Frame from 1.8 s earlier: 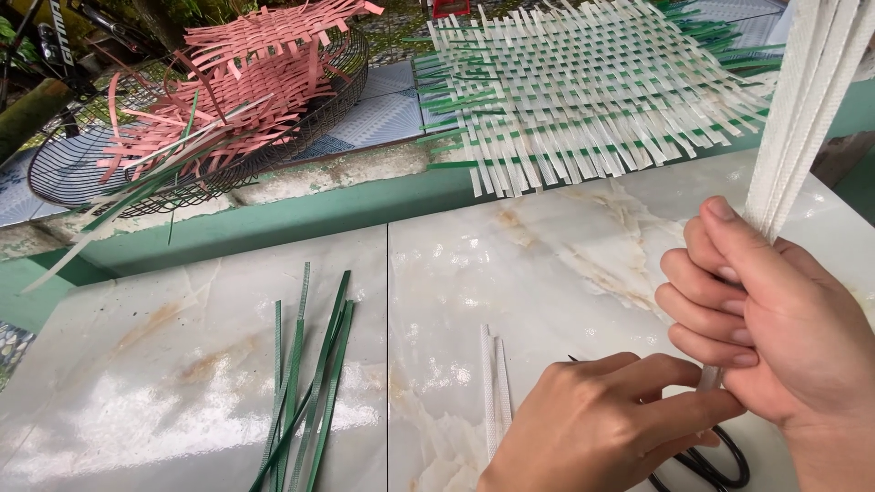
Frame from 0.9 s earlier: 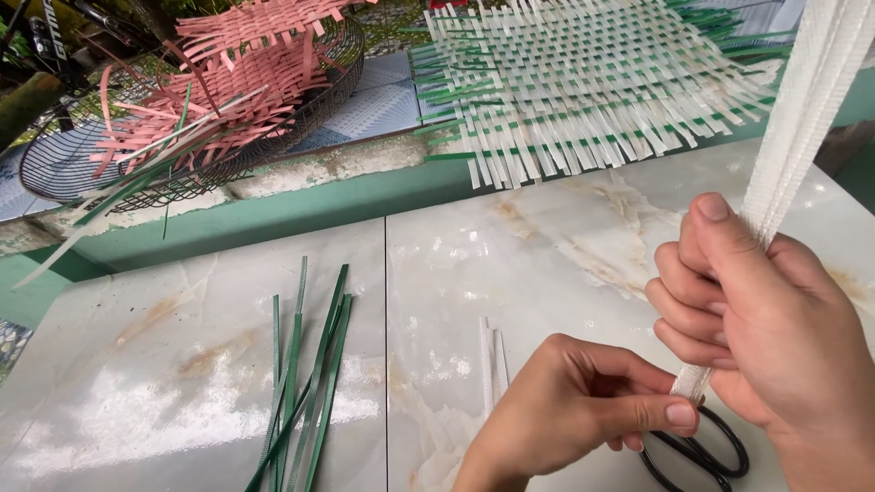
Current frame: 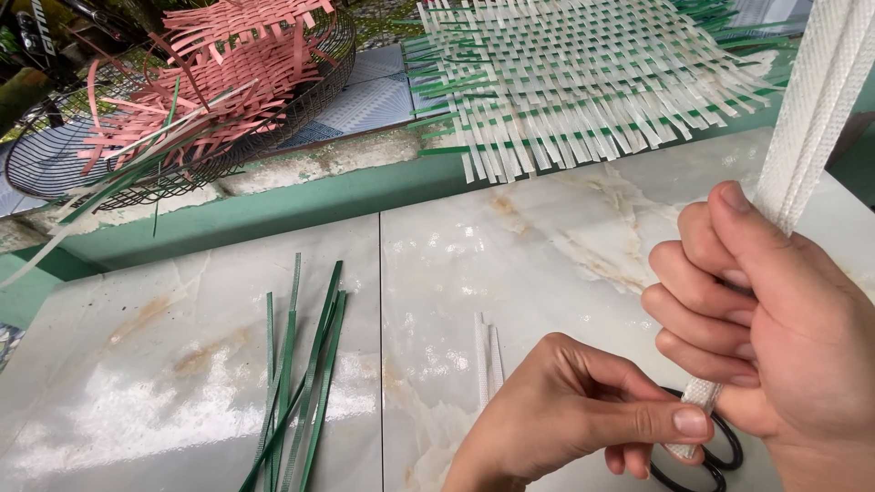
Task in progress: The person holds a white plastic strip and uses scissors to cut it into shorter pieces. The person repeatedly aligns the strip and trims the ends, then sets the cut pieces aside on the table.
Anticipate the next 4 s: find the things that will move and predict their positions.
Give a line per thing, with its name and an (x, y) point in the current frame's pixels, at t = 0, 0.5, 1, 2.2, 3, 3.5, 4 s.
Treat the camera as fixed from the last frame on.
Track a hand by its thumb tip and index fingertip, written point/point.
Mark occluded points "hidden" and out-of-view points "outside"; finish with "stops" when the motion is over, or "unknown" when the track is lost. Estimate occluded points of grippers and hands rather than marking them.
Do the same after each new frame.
bundle of white plastic strips: (801, 157) (809, 160) (832, 139) (694, 156) (477, 241) (450, 249) (447, 251)
left hand: (702, 425)/(697, 436) (699, 428)/(682, 426) (678, 390)/(719, 387) (654, 443)/(672, 386) (506, 291)/(526, 292) (468, 275)/(495, 262) (452, 268)/(497, 261)
right hand: (715, 188)/(746, 290) (720, 190)/(750, 293) (748, 163)/(770, 257) (626, 235)/(671, 300) (495, 330)/(512, 391) (484, 354)/(491, 399) (483, 375)/(466, 390)

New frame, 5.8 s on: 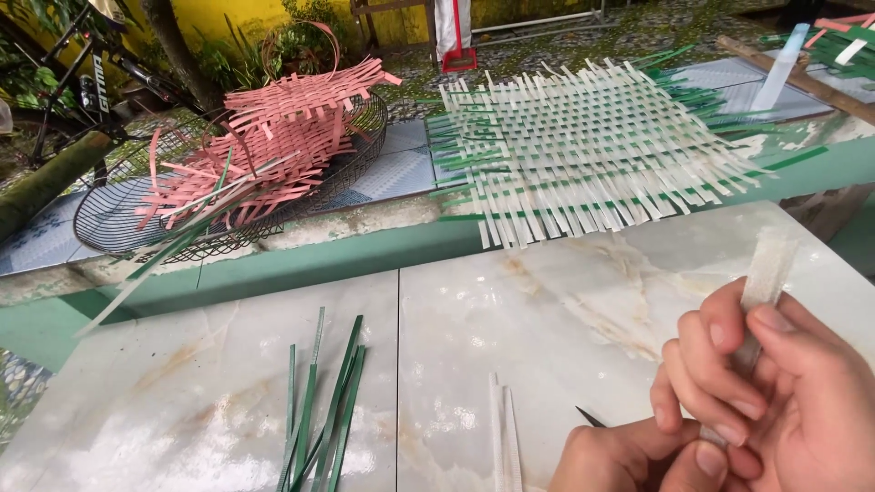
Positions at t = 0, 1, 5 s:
bundle of white plastic strips: (749, 342) (801, 334) (529, 474)
black scissors: (593, 420) (593, 420) (642, 469)
left hand: (717, 443)/(747, 471) (725, 451)/outside (472, 471)/outside
right hand: (746, 314)/(723, 351) (811, 298)/(800, 372) (647, 478)/(675, 446)

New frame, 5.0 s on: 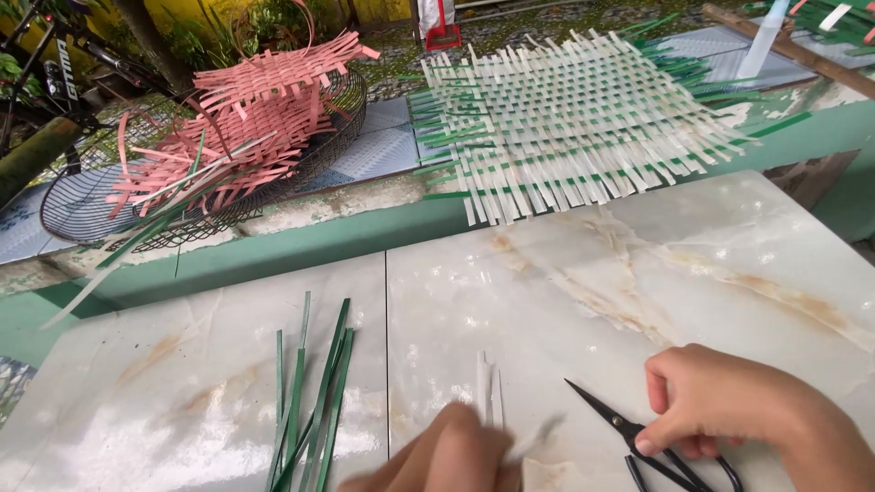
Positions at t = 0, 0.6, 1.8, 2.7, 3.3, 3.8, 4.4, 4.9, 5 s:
bundle of white plastic strips: (526, 448) (488, 340) (619, 463) (546, 387) (509, 376) (471, 355) (482, 363) (475, 359) (472, 359)
black scissors: (636, 437) (614, 408) (561, 379) (584, 385) (559, 339) (536, 393) stops
left hand: (468, 448)/(487, 483) (485, 368)/(470, 392) (604, 481)/outside (525, 409)/(507, 432) (500, 396)/(479, 428) (467, 370)/(440, 418) (478, 375)/(452, 424) (471, 371)/(445, 420) (468, 369)/(441, 420)
right hand: (641, 446)/(668, 414) (633, 438)/(651, 418) (627, 475)/(615, 436) (584, 407)/(603, 373) (574, 363)/(577, 365) (552, 448)/(581, 458) (550, 463)/(585, 464) (526, 432)/(583, 453) (525, 436)/(583, 449)

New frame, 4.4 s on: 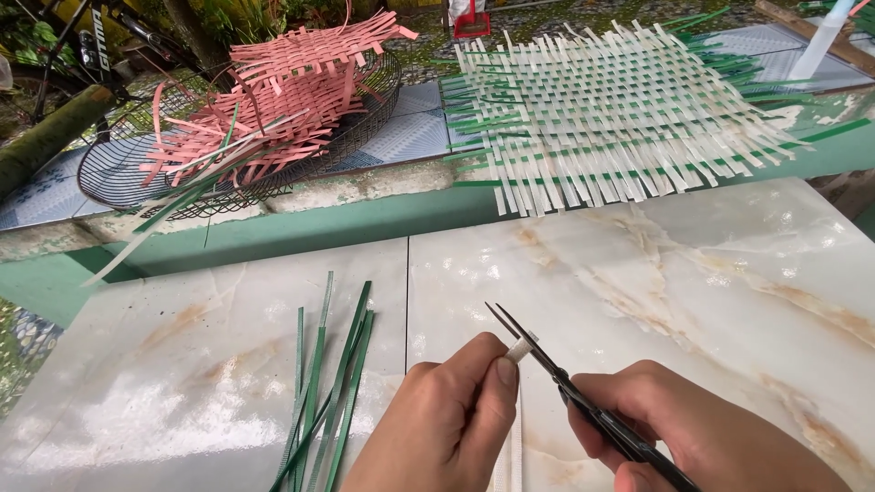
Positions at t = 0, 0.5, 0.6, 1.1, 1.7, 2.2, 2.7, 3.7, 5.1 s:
bundle of white plastic strips: (517, 353) (510, 348) (506, 348) (517, 359) (513, 352) (520, 361) (517, 360) (548, 390) (609, 445)
black scissors: (574, 394) (569, 392) (567, 390) (578, 398) (579, 389) (627, 339) (620, 351) (600, 352) (600, 352)
left hand: (512, 365)/(483, 412) (504, 360)/(476, 407) (502, 358)/(472, 407) (512, 372)/(476, 416) (510, 357)/(478, 406) (514, 367)/(482, 419) (513, 367)/(482, 411) (539, 394)/(520, 434) (566, 444)/(541, 476)
right hand: (581, 459)/(615, 463) (555, 426)/(612, 452) (552, 430)/(611, 449) (560, 444)/(627, 459) (558, 422)/(622, 446) (602, 367)/(675, 403) (635, 374)/(655, 382) (597, 402)/(565, 347) (618, 465)/(611, 439)

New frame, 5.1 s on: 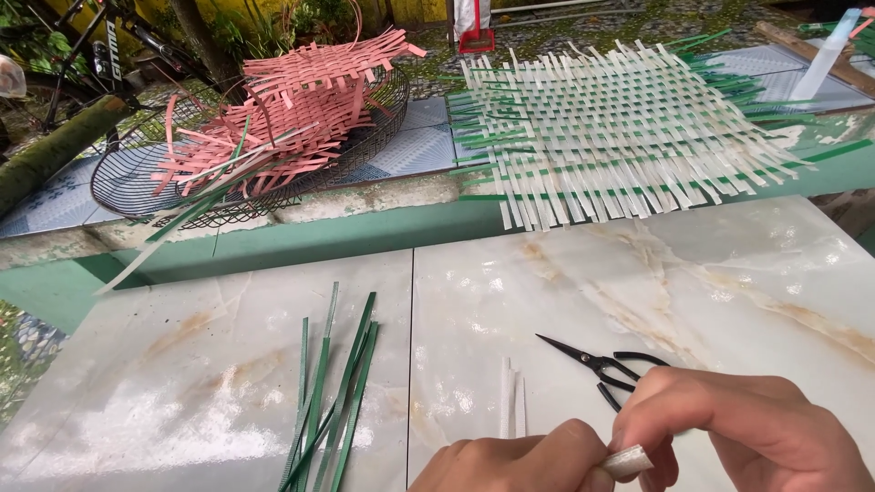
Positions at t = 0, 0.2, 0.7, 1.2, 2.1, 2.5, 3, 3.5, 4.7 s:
bundle of white plastic strips: (622, 465) (621, 441) (657, 412) (659, 408) (681, 391) (687, 407) (692, 408) (673, 355) (681, 326)
left hand: (577, 462)/outside (587, 480)/(556, 491) (604, 440)/(575, 465) (628, 444)/(600, 461) (612, 439)/(594, 447) (642, 458)/(619, 488) (657, 461)/(633, 483) (626, 417)/(592, 419) (570, 396)/(590, 410)
right hand: (633, 485)/(625, 459) (619, 452)/(623, 442) (766, 379)/(755, 358) (675, 408)/(642, 394) (749, 350)/(692, 343) (726, 377)/(685, 368) (732, 370)/(697, 365) (663, 360)/(636, 349) (686, 338)/(654, 313)

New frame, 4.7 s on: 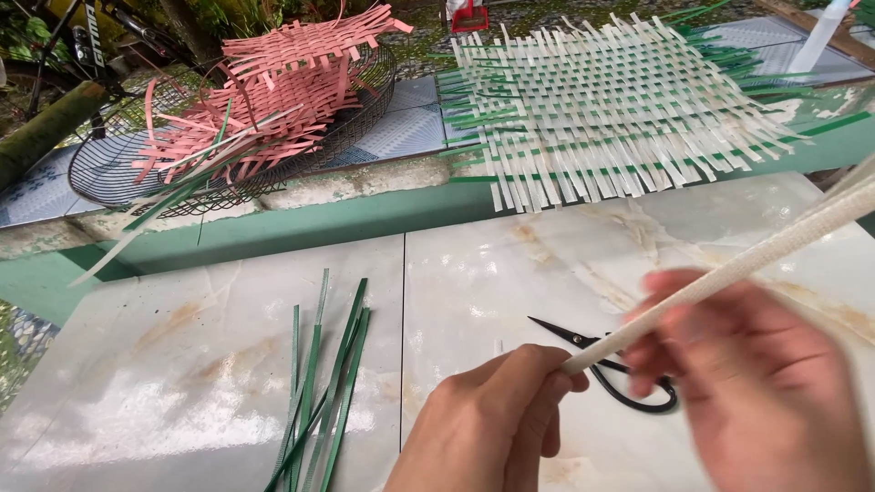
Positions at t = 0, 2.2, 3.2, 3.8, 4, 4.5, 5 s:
bundle of white plastic strips: (670, 306) (724, 451) (649, 467) (631, 445) (630, 440) (628, 455) (630, 444)
single white plastic strip: hidden (499, 466) (506, 457) (620, 458) (623, 440) (625, 455) (626, 444)
left hand: (556, 380)/(577, 394) outside (512, 483)/outside (623, 459)/(626, 479) (627, 435)/(619, 434) (623, 444)/(607, 449) (610, 439)/(624, 399)
right hand: (676, 318)/(644, 294) (719, 365)/(724, 422) (643, 383)/(645, 437) (623, 390)/(623, 451) (620, 391)/(624, 449) (621, 406)/(622, 467) (624, 405)/(611, 464)

